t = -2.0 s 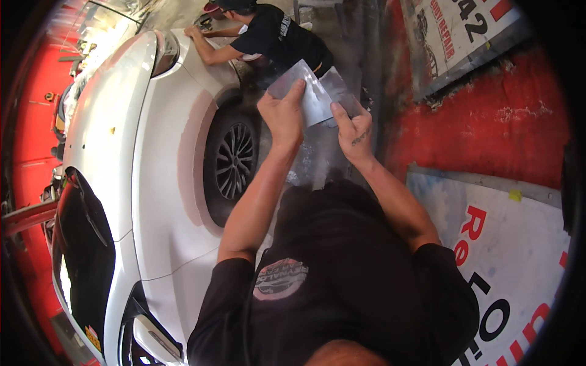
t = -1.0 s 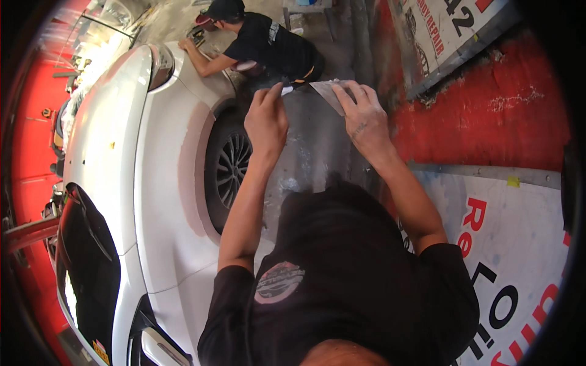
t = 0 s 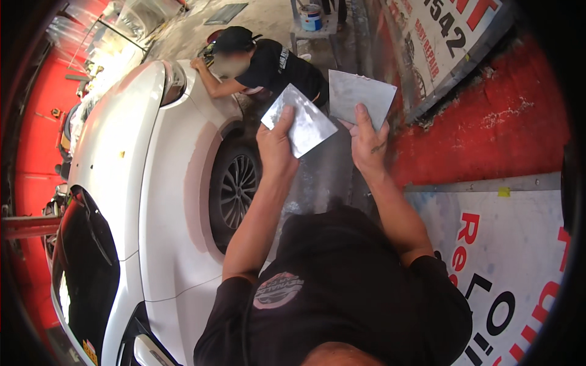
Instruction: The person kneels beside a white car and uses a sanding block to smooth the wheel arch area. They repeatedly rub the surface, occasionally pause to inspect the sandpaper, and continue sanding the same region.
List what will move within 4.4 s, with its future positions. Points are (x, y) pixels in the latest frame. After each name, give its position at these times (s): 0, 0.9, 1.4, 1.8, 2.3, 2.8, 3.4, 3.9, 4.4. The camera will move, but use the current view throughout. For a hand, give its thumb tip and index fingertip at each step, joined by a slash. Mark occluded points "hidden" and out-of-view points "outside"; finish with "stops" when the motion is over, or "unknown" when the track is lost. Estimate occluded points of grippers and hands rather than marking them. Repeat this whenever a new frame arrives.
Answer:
metal putty spreader: (299, 120) (306, 113) (308, 104) (344, 159) (307, 126) (291, 140) (268, 202) (253, 214) (248, 219)
metal putty spreader: (361, 99) (341, 126) (339, 135) (373, 132) (366, 151) (309, 161) (276, 188) (281, 197) (281, 198)
left hand: (295, 107)/(295, 101) (313, 104)/(310, 102) (301, 99)/(309, 93) (345, 145)/(346, 149) (311, 127)/(315, 123) (292, 140)/(299, 138) (257, 197)/(265, 188) (231, 218)/(234, 206) (230, 223)/(235, 213)
right hand: (353, 117)/(355, 102) (334, 141)/(330, 136) (339, 140)/(343, 125) (371, 127)/(368, 121) (365, 158)/(368, 150) (308, 160)/(305, 149) (276, 191)/(278, 180) (277, 198)/(276, 185) (286, 203)/(275, 193)

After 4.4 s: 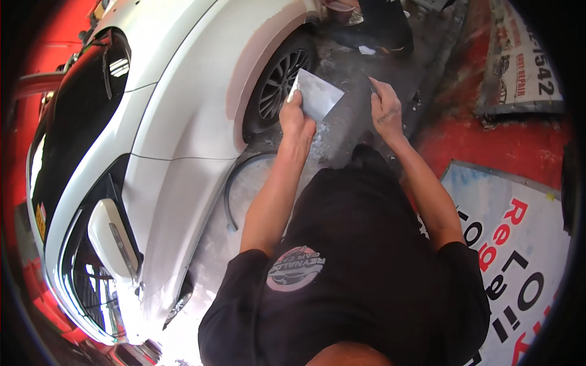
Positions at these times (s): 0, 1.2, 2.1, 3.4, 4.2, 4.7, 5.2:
metal putty spreader: (316, 95) (308, 110) (329, 96) (350, 104) (335, 68) (335, 67) (333, 101)
metal putty spreader: (373, 88) (305, 139) (365, 69) (379, 74) (373, 91) (353, 97) (385, 79)
left hand: (294, 90)/(303, 83) (307, 107)/(317, 108) (320, 86)/(318, 77) (350, 92)/(352, 85) (340, 58)/(332, 46) (312, 52)/(328, 63) (324, 83)/(333, 90)
right hand: (374, 96)/(369, 80) (318, 139)/(304, 125) (369, 81)/(367, 70) (380, 101)/(383, 79) (363, 107)/(358, 96) (370, 118)/(355, 97) (380, 95)/(379, 77)

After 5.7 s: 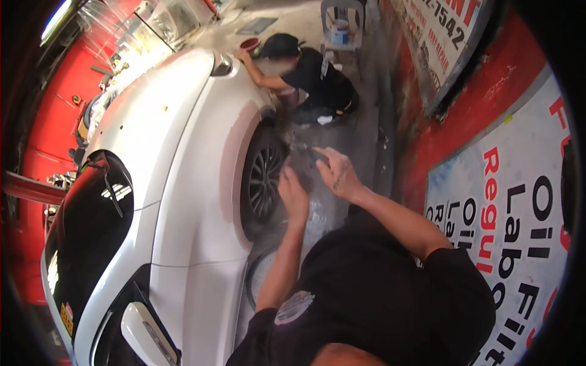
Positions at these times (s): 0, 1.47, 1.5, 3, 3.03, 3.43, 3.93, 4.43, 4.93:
metal putty spreader: (299, 169) (309, 165) (313, 164) hidden hidden hidden hidden hidden hidden
metal putty spreader: (314, 155) (329, 126) (327, 124) (264, 108) (264, 110) (265, 114) (266, 116) (265, 103) (264, 101)
left hand: (295, 168)/(299, 161) (310, 159)/(314, 160) (312, 159)/(317, 160) (335, 208)/(339, 212) (335, 207)/(339, 211) (334, 205)/(335, 210) stops
right hand: (320, 164)/(314, 151) (328, 125)/(325, 124) (327, 122)/(325, 123) (268, 107)/(267, 106) (267, 108)/(266, 107) (268, 113)/(268, 114) (270, 114)/(269, 114) (268, 103)/(267, 102) (268, 100)/(268, 100)

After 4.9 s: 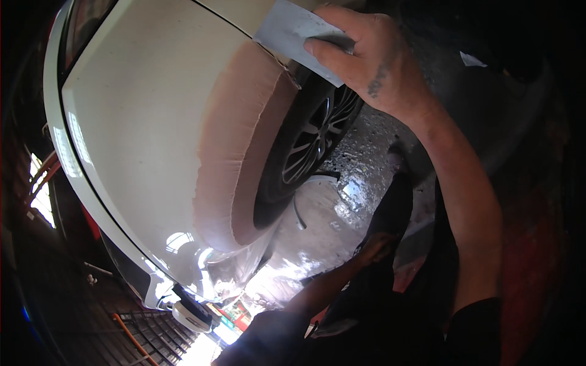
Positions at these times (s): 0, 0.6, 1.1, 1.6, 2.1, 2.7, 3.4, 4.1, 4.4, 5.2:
metal putty spreader: (302, 40) (314, 61) (323, 82) (327, 94) (328, 97) (322, 79) (322, 75) (294, 156) (302, 138) (324, 108)
left hand: (394, 236)/(390, 245) (391, 237)/(389, 245) (392, 237)/(390, 245) (390, 238)/(389, 245) (387, 238)/(390, 241) (380, 239)/(383, 244) (381, 239)/(381, 243) (377, 240)/(380, 242) (380, 236)/(382, 240) (379, 238)/(381, 234)
right hand: (321, 40)/(323, 32) (327, 70)/(322, 47) (334, 91)/(333, 76) (336, 104)/(337, 91) (340, 104)/(338, 92) (330, 84)/(327, 72) (330, 83)/(329, 69) (301, 159)/(306, 162) (306, 138)/(322, 148) (329, 122)/(329, 117)

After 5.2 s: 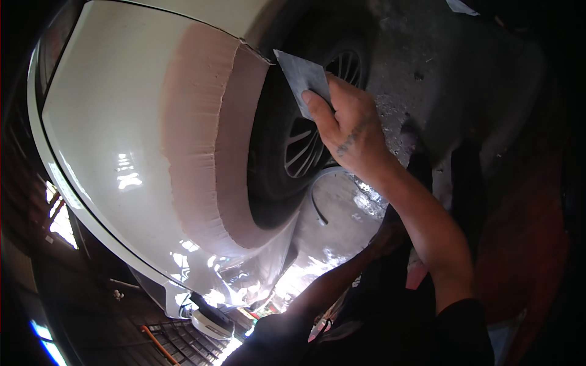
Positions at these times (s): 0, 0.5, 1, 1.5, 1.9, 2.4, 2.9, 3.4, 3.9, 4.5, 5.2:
metal putty spreader: hidden hidden hidden hidden hidden hidden (379, 225) (327, 268) (291, 305) (312, 298) (310, 269)
metal putty spreader: (303, 81) (290, 61) (296, 63) (299, 70) (333, 91) (330, 86) (434, 181) (340, 330) (306, 338) (299, 300) (290, 316)
left hand: (401, 227)/(403, 222) (405, 224)/(405, 232) (403, 226)/(409, 229) (402, 226)/(407, 229) (403, 224)/(401, 234) (403, 220)/(406, 225) (374, 207)/(382, 210) (304, 270)/(305, 259) (278, 308)/(304, 301) (305, 306)/(308, 285) (308, 270)/(307, 263)
right hand: (311, 96)/(312, 91) (305, 72)/(305, 63) (310, 68)/(312, 61) (317, 77)/(314, 67) (338, 99)/(342, 101) (329, 81)/(333, 88) (448, 193)/(447, 169) (362, 346)/(339, 323) (307, 341)/(295, 328) (293, 305)/(290, 287) (313, 351)/(289, 355)

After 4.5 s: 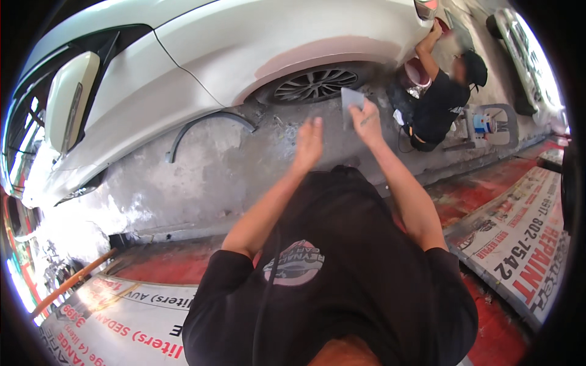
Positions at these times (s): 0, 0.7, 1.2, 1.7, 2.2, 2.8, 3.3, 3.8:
metal putty spreader: (312, 126) (310, 113) (352, 149) (314, 183) (371, 165) (360, 178) (287, 143) (289, 136)
metal putty spreader: (353, 105) (350, 106) (347, 107) (364, 119) (359, 112) (309, 108) (366, 61) (365, 52)
left hand: (318, 123)/(315, 117) (311, 112)/(315, 108) (344, 136)/(352, 138) (303, 178)/(312, 180) (360, 154)/(364, 153) (361, 168)/(365, 170) (286, 137)/(289, 138) (289, 128)/(290, 129)
right hand: (350, 104)/(349, 98) (350, 140)/(338, 132) (350, 104)/(339, 95) (366, 117)/(358, 112) (362, 109)/(357, 106) (316, 106)/(316, 100) (371, 66)/(371, 59) (371, 56)/(369, 48)

